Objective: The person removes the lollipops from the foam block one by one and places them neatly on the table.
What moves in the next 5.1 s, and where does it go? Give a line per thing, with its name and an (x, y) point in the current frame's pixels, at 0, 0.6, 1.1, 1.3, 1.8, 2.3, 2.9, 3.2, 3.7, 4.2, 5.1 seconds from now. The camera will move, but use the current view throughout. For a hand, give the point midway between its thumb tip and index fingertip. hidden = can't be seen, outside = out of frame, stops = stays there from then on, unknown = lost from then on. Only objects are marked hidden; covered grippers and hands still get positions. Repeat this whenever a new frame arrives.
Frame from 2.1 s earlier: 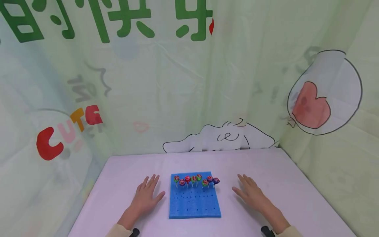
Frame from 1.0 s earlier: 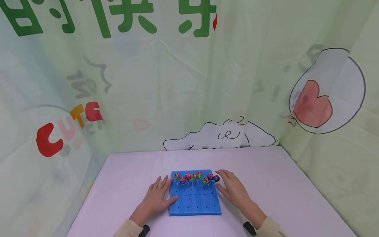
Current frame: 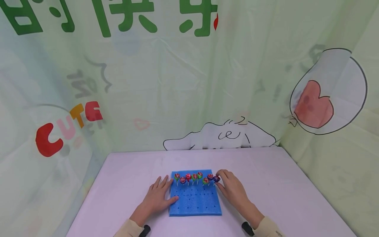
purple lollipop: (217, 179) (217, 176) (217, 171) (219, 173) (220, 176) (223, 176) (231, 183) (234, 185) stops
right hand: (225, 179) (225, 176) (227, 172) (227, 173) (229, 178) (231, 177) (239, 183) (242, 186) (242, 187) (242, 186) (236, 177)

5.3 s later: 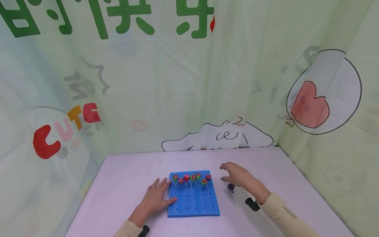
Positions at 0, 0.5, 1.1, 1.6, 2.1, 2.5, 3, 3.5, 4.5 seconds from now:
purple lollipop: (208, 178) (208, 178) (208, 178) (209, 177) (208, 177) (209, 176) (209, 173) (212, 172) (216, 181)
right hand: (230, 175) (221, 171) (217, 177) (217, 178) (218, 178) (218, 176) (219, 173) (221, 173) (225, 181)

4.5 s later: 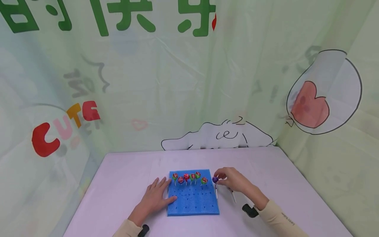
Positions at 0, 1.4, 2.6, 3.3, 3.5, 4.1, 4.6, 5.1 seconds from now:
purple lollipop: (216, 180) (232, 179) (238, 185) stops
right hand: (224, 181) (240, 179) (247, 184) (247, 184) (247, 184) (246, 182) (245, 179) (240, 177)

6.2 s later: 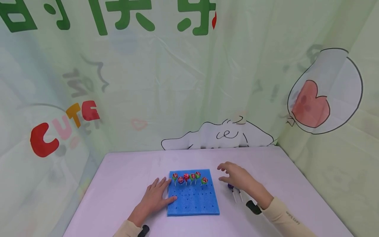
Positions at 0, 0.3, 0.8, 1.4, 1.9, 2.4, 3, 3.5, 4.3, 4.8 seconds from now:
green lollipop: (204, 181) (204, 181) (204, 181) (205, 181) (205, 180) (205, 179) (207, 177) (205, 182) (211, 183) (221, 184)
right hand: (228, 176) (221, 178) (214, 181) (213, 181) (213, 181) (213, 179) (215, 177) (214, 181) (220, 182) (230, 183)

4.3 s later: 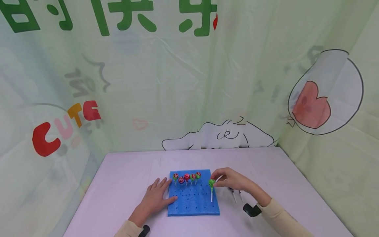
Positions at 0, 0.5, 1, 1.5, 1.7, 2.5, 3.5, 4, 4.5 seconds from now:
green lollipop: (211, 184) (222, 184) (231, 184) (237, 182) (240, 182) (246, 185) stops
right hand: (220, 182) (231, 183) (240, 184) (245, 183) (248, 182) (255, 184) (254, 183) (251, 180) (242, 177)

